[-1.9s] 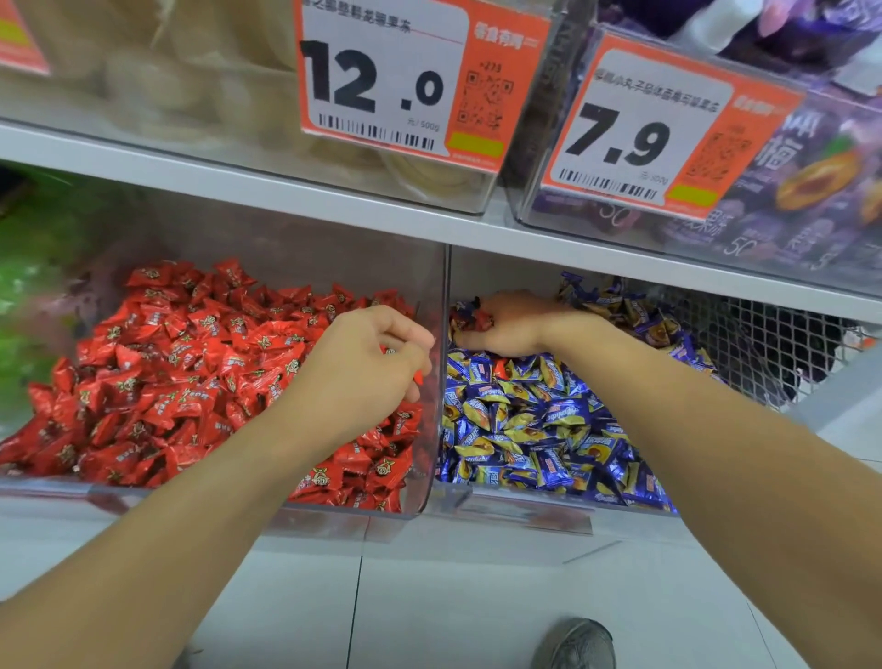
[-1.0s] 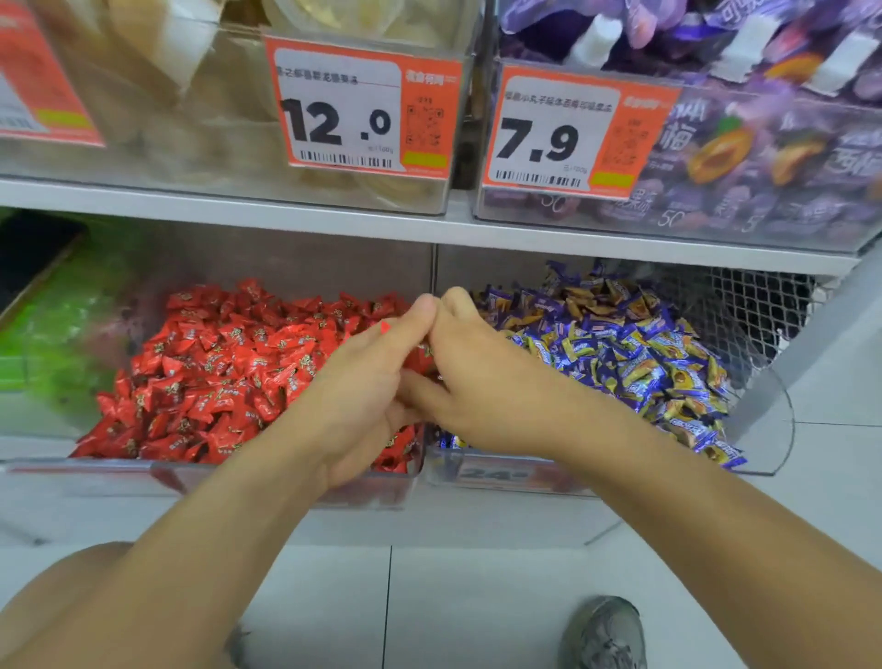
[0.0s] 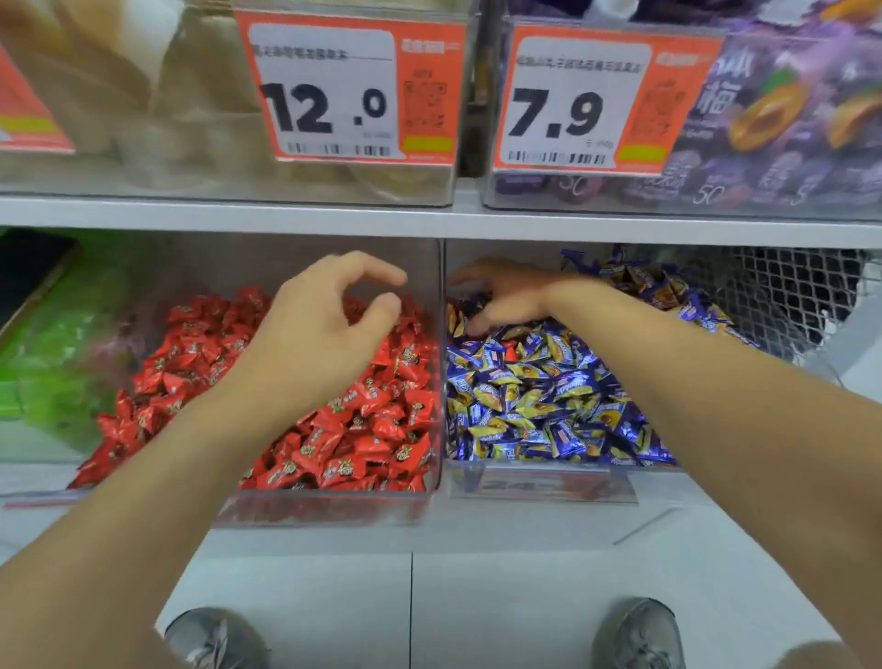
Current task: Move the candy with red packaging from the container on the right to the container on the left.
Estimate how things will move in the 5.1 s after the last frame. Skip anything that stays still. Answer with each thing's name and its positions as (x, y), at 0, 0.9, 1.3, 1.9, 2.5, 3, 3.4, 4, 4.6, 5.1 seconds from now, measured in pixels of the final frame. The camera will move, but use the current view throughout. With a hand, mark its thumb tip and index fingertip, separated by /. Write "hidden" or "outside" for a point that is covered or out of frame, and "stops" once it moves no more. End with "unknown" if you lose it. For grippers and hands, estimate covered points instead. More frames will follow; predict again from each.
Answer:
bunch of red wrapped candies: hidden (518, 349) (572, 360) (615, 332) (615, 332) (586, 327) (589, 308) (530, 277) (324, 331) hidden
bunch of red wrapped candies: hidden (481, 319) (632, 327) (688, 335) (715, 304) (657, 316) (677, 289) (651, 282) (371, 337) hidden
left hand: (397, 299)/(409, 280) (452, 296)/(469, 294) (607, 386)/(584, 301) (614, 398)/(592, 319) (561, 299)/(592, 305) (603, 328)/(579, 340) (635, 310)/(605, 323) (578, 277)/(555, 301) (333, 351)/(351, 281) (524, 316)/(536, 305)
right hand: (468, 339)/(452, 291) (484, 333)/(484, 302) (596, 378)/(583, 318) (653, 344)/(644, 291) (700, 313)/(680, 295) (610, 346)/(607, 321) (649, 299)/(671, 308) (624, 294)/(605, 299) (385, 313)/(356, 261) (518, 371)/(510, 338)

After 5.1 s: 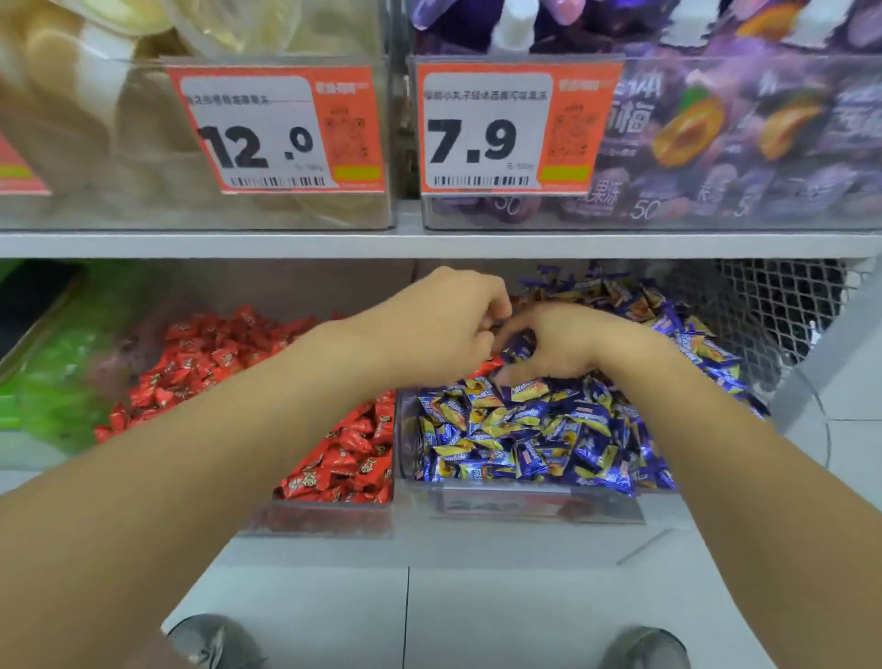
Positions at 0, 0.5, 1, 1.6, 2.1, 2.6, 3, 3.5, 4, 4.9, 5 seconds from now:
bunch of red wrapped candies: (488, 366) (497, 350) (495, 335) (490, 338) (506, 353) (497, 328) (397, 352) (394, 343) (321, 336) hidden hidden
red wrapped candy: hidden hidden hidden hidden hidden hidden hidden (462, 316) (397, 314) hidden hidden
left hand: (486, 330)/(502, 318) (499, 366)/(501, 341) (504, 314)/(527, 326) (494, 383)/(476, 352) (507, 350)/(489, 345) (489, 288)/(455, 319) (392, 307)/(365, 359) (390, 298)/(393, 316) (305, 323)/(331, 285) (432, 367)/(423, 317) (433, 368)/(426, 318)
right hand: (493, 384)/(490, 351) (562, 350)/(558, 322) (573, 278)/(571, 321) (559, 374)/(519, 336) (554, 376)/(532, 337) (518, 318)/(516, 317) (506, 360)/(499, 340) (465, 325)/(474, 318) (403, 313)/(380, 288) (440, 365)/(433, 321) (446, 353)/(438, 310)

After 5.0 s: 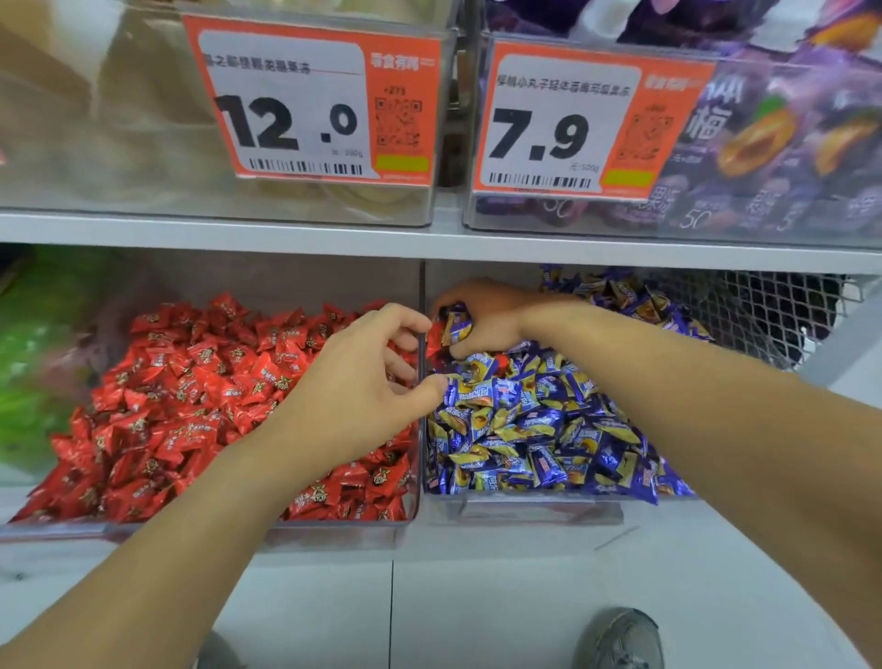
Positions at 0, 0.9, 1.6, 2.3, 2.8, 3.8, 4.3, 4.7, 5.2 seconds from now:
red wrapped candy: (500, 363) (500, 363) (547, 390) (427, 301) (352, 337) (347, 331) hidden hidden hidden
red wrapped candy: hidden hidden hidden hidden hidden hidden hidden (442, 311) (380, 356)
left hand: (449, 378)/(439, 324) (552, 406)/(539, 334) (542, 404)/(521, 386) (446, 311)/(430, 306) (378, 347)/(374, 329) (392, 318)/(402, 307) (437, 391)/(417, 325) (453, 410)/(431, 330) (393, 359)/(388, 347)
right hand: (446, 355)/(434, 309) (586, 398)/(571, 333) (541, 378)/(522, 341) (432, 335)/(442, 329) (426, 385)/(445, 359) (389, 366)/(401, 306) (433, 352)/(434, 343) (437, 325)/(436, 316) (464, 341)/(467, 309)

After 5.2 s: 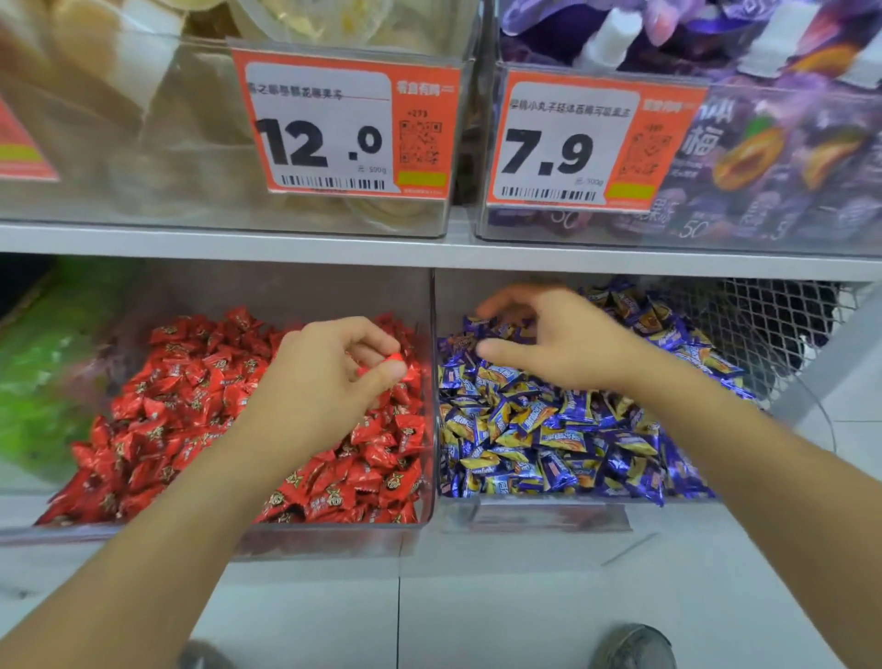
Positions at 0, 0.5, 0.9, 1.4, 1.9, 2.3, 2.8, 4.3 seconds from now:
bunch of red wrapped candies: hidden hidden hidden hidden hidden (618, 317) hidden (674, 361)
left hand: (406, 365)/(402, 354) (498, 375)/(507, 364) (553, 317)/(527, 322) (573, 264)/(528, 281) (595, 310)/(556, 296) (595, 401)/(589, 352) (570, 385)/(547, 325) (561, 381)/(571, 315)
right hand: (474, 348)/(476, 318) (545, 398)/(570, 336) (624, 291)/(609, 272) (593, 281)/(590, 279) (585, 334)/(579, 305) (620, 406)/(598, 329) (569, 386)/(561, 324) (625, 387)/(602, 342)

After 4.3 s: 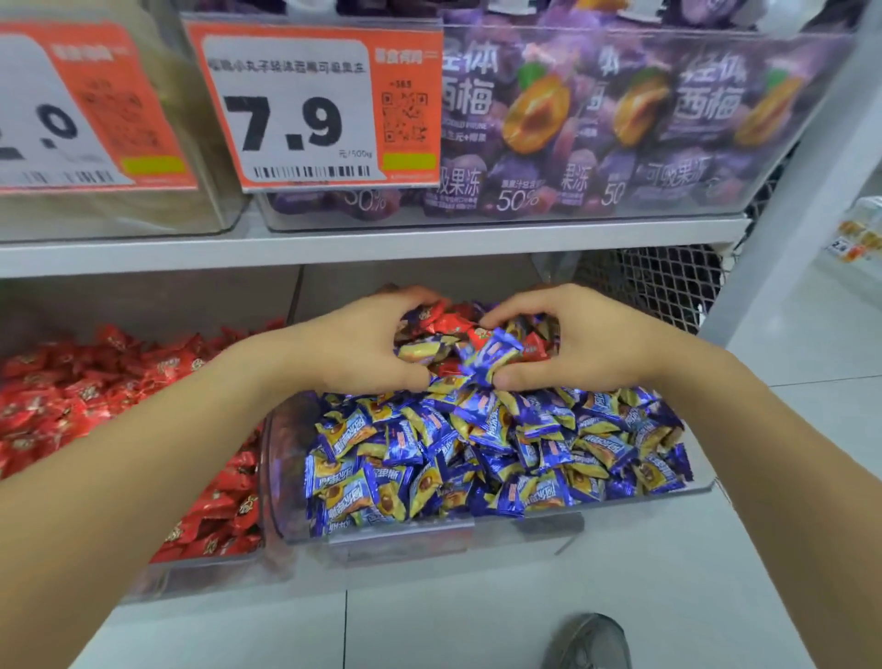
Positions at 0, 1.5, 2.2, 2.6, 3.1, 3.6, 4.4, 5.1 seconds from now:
bunch of red wrapped candies: (449, 323) (414, 319) (434, 339) (416, 334) (412, 284) (418, 289) (453, 344) (474, 335)
bunch of red wrapped candies: (532, 345) (498, 325) (513, 321) (513, 314) (533, 321) (538, 315) (552, 323) (553, 302)
left hand: (433, 376)/(448, 303) (430, 313)/(423, 343) (460, 358)/(450, 339) (450, 387)/(445, 360) (420, 300)/(415, 305) (448, 305)/(424, 300) (480, 375)/(472, 366) (494, 377)/(475, 352)
right hand: (490, 378)/(477, 330) (464, 356)/(484, 349) (473, 340)/(477, 315) (483, 349)/(487, 334) (493, 363)/(493, 338) (498, 353)/(494, 334) (514, 364)/(529, 348) (522, 325)/(527, 299)

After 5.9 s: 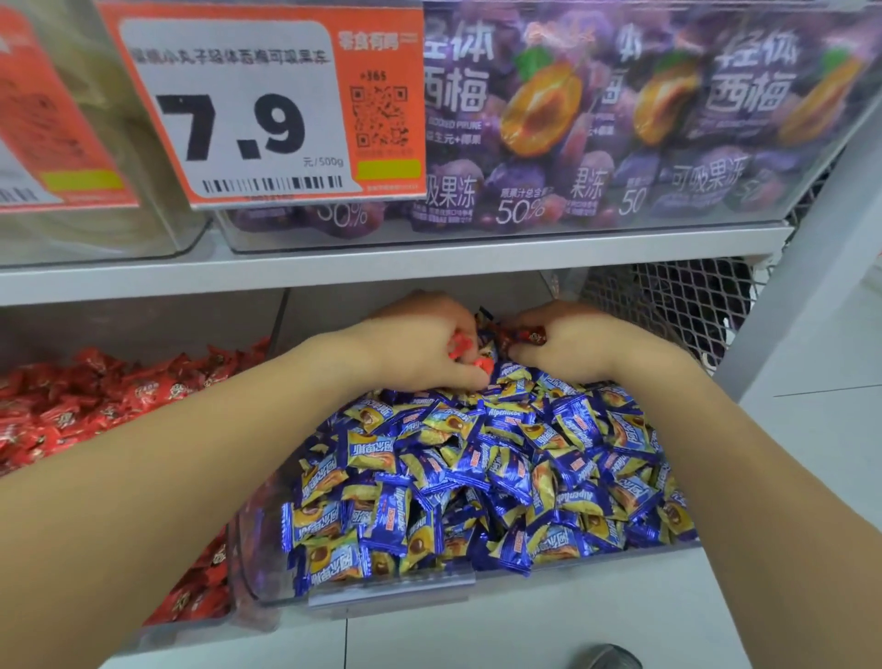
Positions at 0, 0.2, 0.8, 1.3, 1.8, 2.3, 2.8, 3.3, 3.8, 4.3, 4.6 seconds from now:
bunch of red wrapped candies: (466, 350) (416, 312) (430, 315) (485, 320) (485, 326) (383, 310) (66, 404) hidden hidden hidden hidden
bunch of red wrapped candies: (525, 335) (523, 330) (475, 309) (542, 293) (552, 303) (480, 309) (183, 393) hidden hidden hidden hidden
left hand: (491, 378)/(463, 364) (452, 341)/(411, 336) (458, 322)/(446, 324) (506, 337)/(490, 337) (466, 332)/(496, 333) (423, 324)/(394, 354) (99, 411)/(131, 342) (253, 406)/(280, 383) (489, 462)/(501, 397) (544, 360)/(513, 329) (524, 401)/(496, 342)
right hand: (503, 346)/(492, 334) (492, 346)/(501, 340) (446, 326)/(459, 333) (522, 288)/(527, 297) (520, 306)/(545, 319) (443, 313)/(443, 330) (168, 441)/(127, 325) (400, 405)/(393, 367) (471, 434)/(487, 373) (541, 359)/(558, 322) (504, 357)/(554, 352)

